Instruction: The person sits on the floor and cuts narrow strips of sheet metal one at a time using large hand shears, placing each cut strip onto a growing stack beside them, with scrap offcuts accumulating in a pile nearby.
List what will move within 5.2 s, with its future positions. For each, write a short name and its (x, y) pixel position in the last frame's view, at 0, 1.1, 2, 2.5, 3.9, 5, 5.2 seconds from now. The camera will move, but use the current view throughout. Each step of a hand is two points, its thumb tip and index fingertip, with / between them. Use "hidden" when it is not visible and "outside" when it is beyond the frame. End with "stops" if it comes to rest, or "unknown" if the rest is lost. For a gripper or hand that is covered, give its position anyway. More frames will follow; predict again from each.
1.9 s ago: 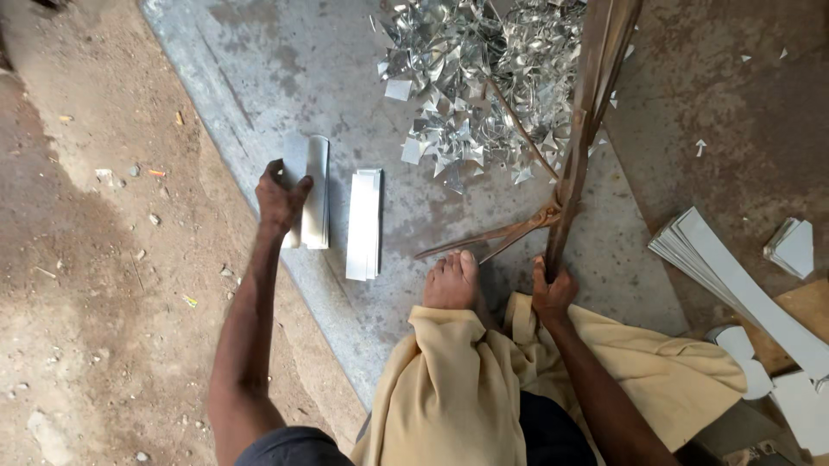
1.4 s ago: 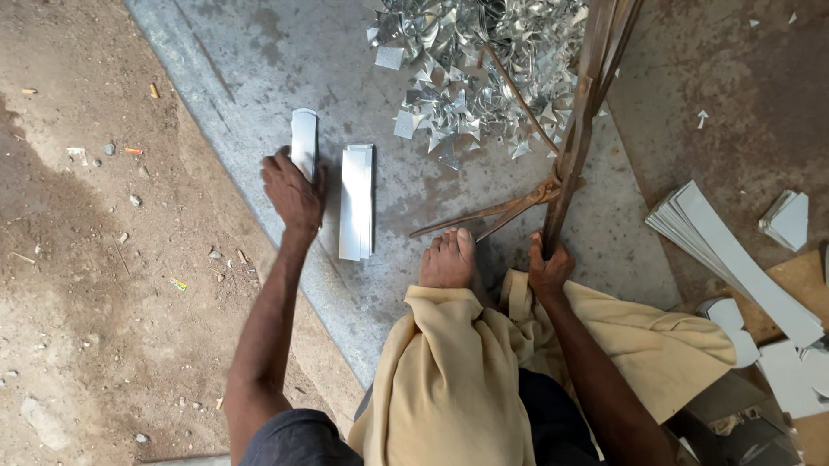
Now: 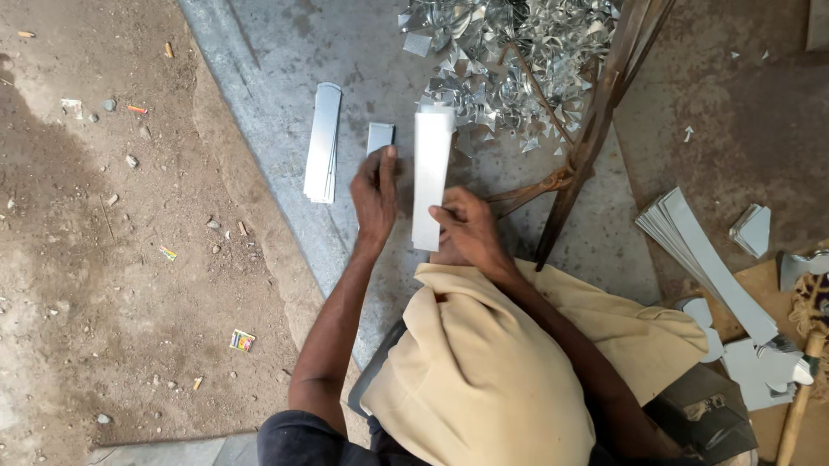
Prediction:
large iron hand shears: (597, 119) (597, 119) (597, 119) (597, 119) (597, 119) (599, 99) (601, 98)
bunch of narrow metal strips: (431, 179) (416, 162) (416, 186) (483, 172) (531, 10) (586, 38) (582, 38)
left hand: (393, 153)/(395, 155) (397, 170)/(405, 153) (405, 132)/(410, 135) (491, 169)/(474, 182) (574, 18)/(560, 17) (633, 16)/(606, 46) (627, 17)/(601, 45)
right hand: (430, 210)/(435, 204) (435, 199)/(434, 188) (446, 268)/(430, 235) (537, 219)/(564, 160) (587, 244)/(608, 219) (565, 247)/(560, 249) (566, 246)/(564, 240)

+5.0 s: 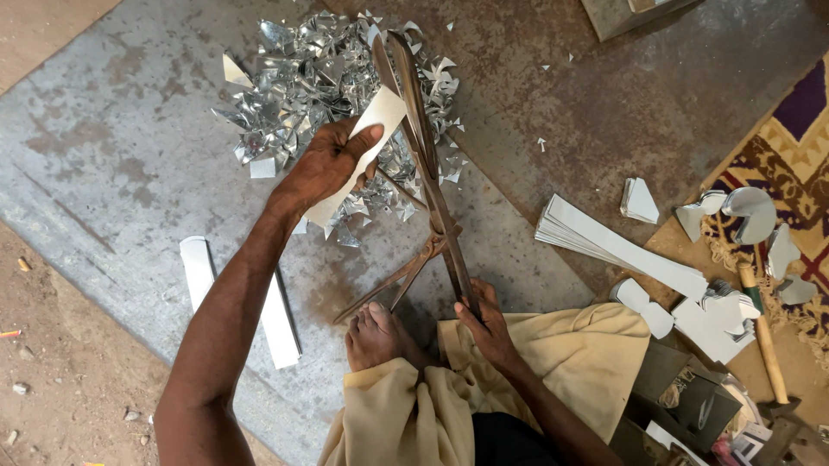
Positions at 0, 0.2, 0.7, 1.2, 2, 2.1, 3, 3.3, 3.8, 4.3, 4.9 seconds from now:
large iron hand shears: (426, 171) (428, 170) (430, 162) (428, 165) (428, 166) (427, 170) (431, 167) (437, 174) (441, 187) (445, 191) (431, 201)
bunch of narrow metal strips: (356, 155) (354, 154) (339, 138) (345, 143) (347, 123) (350, 124) (246, 274) (195, 296) (182, 304) stops
bunch of narrow metal strips: hidden hidden hidden hidden hidden hidden hidden (268, 310) (268, 310) (259, 319) (241, 318)
left hand: (381, 129)/(386, 148) (380, 129)/(383, 147) (374, 123)/(369, 133) (375, 132)/(378, 133) (369, 125)/(368, 104) (371, 128)/(372, 106) (271, 255)/(234, 239) (219, 288)/(166, 291) (282, 298)/(241, 297) (271, 310)/(244, 313) (248, 313)/(245, 299)
right hand: (460, 307)/(460, 308) (459, 307)/(459, 299) (450, 298)/(453, 295) (455, 304)/(456, 300) (453, 301)/(456, 290) (461, 304)/(463, 288) (449, 293)/(458, 314) (450, 293)/(456, 315) (450, 294)/(455, 315) (448, 296)/(454, 319) (322, 333)/(321, 311)

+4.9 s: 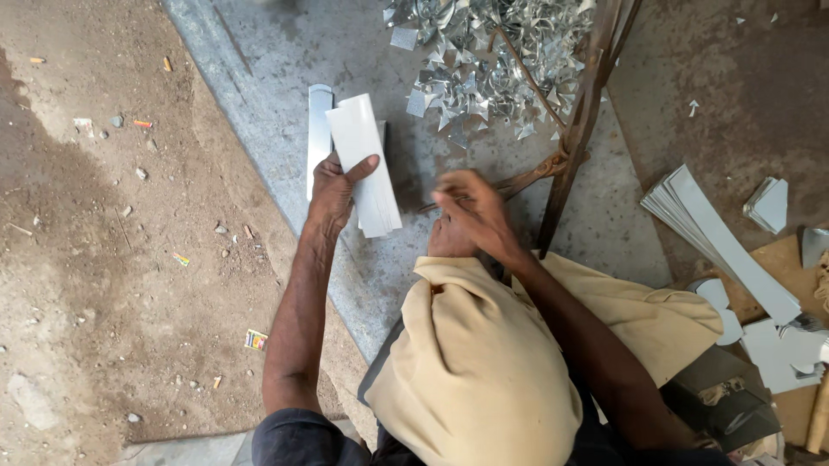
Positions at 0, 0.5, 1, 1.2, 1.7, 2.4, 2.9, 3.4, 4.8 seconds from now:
large iron hand shears: (587, 110) (587, 110) (587, 110) (587, 110) (587, 110) (587, 110) (587, 110) (587, 110) (577, 84)
bunch of narrow metal strips: (364, 166) (347, 181) (348, 182) (350, 177) (363, 195) (358, 204) (409, 175) (497, 178) (556, 28)
left hand: (375, 161)/(371, 151) (351, 173)/(348, 167) (335, 178)/(344, 172) (321, 172)/(336, 169) (364, 185)/(368, 176) (333, 159)/(346, 156) (429, 151)/(430, 172) (515, 176)/(511, 183) outside/(580, 32)
right hand: (438, 199)/(441, 182) (403, 186)/(400, 178) (373, 210)/(369, 197) (390, 196)/(386, 184) (380, 214)/(376, 205) (400, 275)/(383, 245) (468, 206)/(478, 153) (553, 195)/(563, 140) (557, 232)/(556, 226)

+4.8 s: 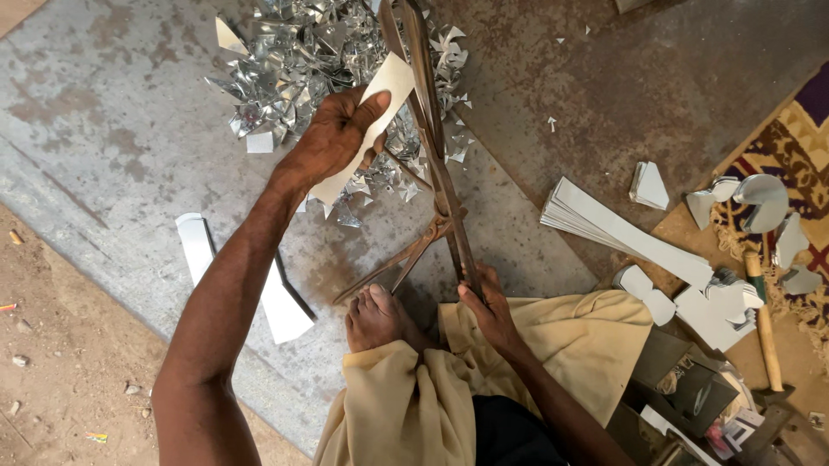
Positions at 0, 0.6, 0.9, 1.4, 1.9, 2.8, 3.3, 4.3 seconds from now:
large iron hand shears: (433, 142) (435, 145) (433, 134) (432, 141) (432, 143) (429, 140) (443, 153) (447, 165)
bunch of narrow metal strips: (363, 129) (348, 107) (336, 99) (343, 83) (350, 97) (272, 175) (159, 285) (183, 278)
left hand: (384, 95)/(390, 125) (377, 88)/(379, 99) (370, 76)/(376, 69) (366, 83)/(366, 60) (374, 94)/(375, 75) (293, 145)/(280, 148) (186, 252)/(147, 242) (273, 283)/(244, 291)
right hand: (461, 288)/(460, 280) (445, 276)/(456, 281) (450, 272)/(452, 271) (449, 275)/(450, 274) (453, 286)/(453, 277) (449, 269)/(447, 267) stops

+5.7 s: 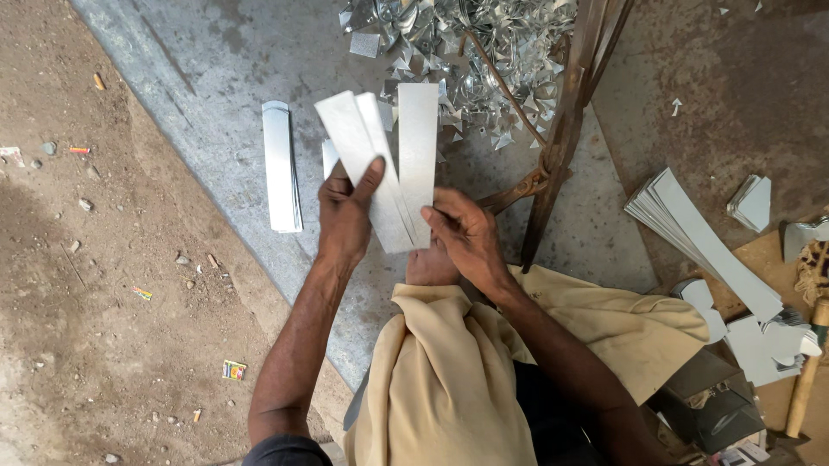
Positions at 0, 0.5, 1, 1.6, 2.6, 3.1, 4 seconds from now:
large iron hand shears: (570, 116) (570, 116) (570, 116) (570, 116) (570, 116) (570, 116) (548, 89)
bunch of narrow metal strips: (386, 168) (396, 172) (410, 201) (396, 205) (461, 178) (503, 215) (499, 27)
left hand: (378, 166)/(380, 156) (370, 165)/(384, 156) (409, 192)/(408, 159) (380, 150)/(359, 124) (478, 145)/(476, 170) (518, 217)/(507, 197) (538, 20)/(521, 18)
right hand: (426, 215)/(422, 196) (428, 215)/(423, 194) (438, 223)/(420, 218) (402, 275)/(422, 206) (478, 265)/(499, 212) (568, 224)/(580, 181) (531, 242)/(539, 232)

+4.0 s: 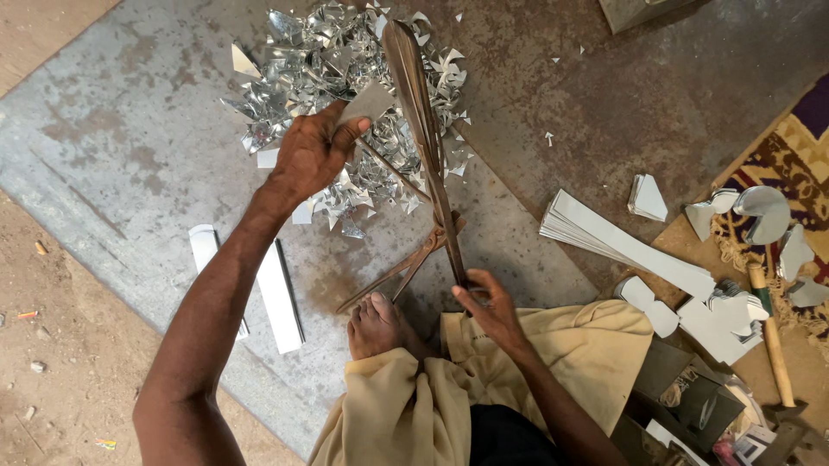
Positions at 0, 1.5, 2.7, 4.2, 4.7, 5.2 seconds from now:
bunch of narrow metal strips: (339, 136) (345, 123) (352, 116) (203, 275) (205, 272) (206, 268)
bunch of narrow metal strips: hidden hidden (273, 298) (273, 298) (268, 289) (262, 279)
left hand: (369, 123)/(362, 122) (379, 112)/(375, 120) (371, 120)/(369, 106) (242, 288)/(213, 294) unknown
right hand: (455, 291)/(462, 278) (451, 291)/(456, 289) (456, 298)/(457, 289) (446, 281)/(454, 307) unknown

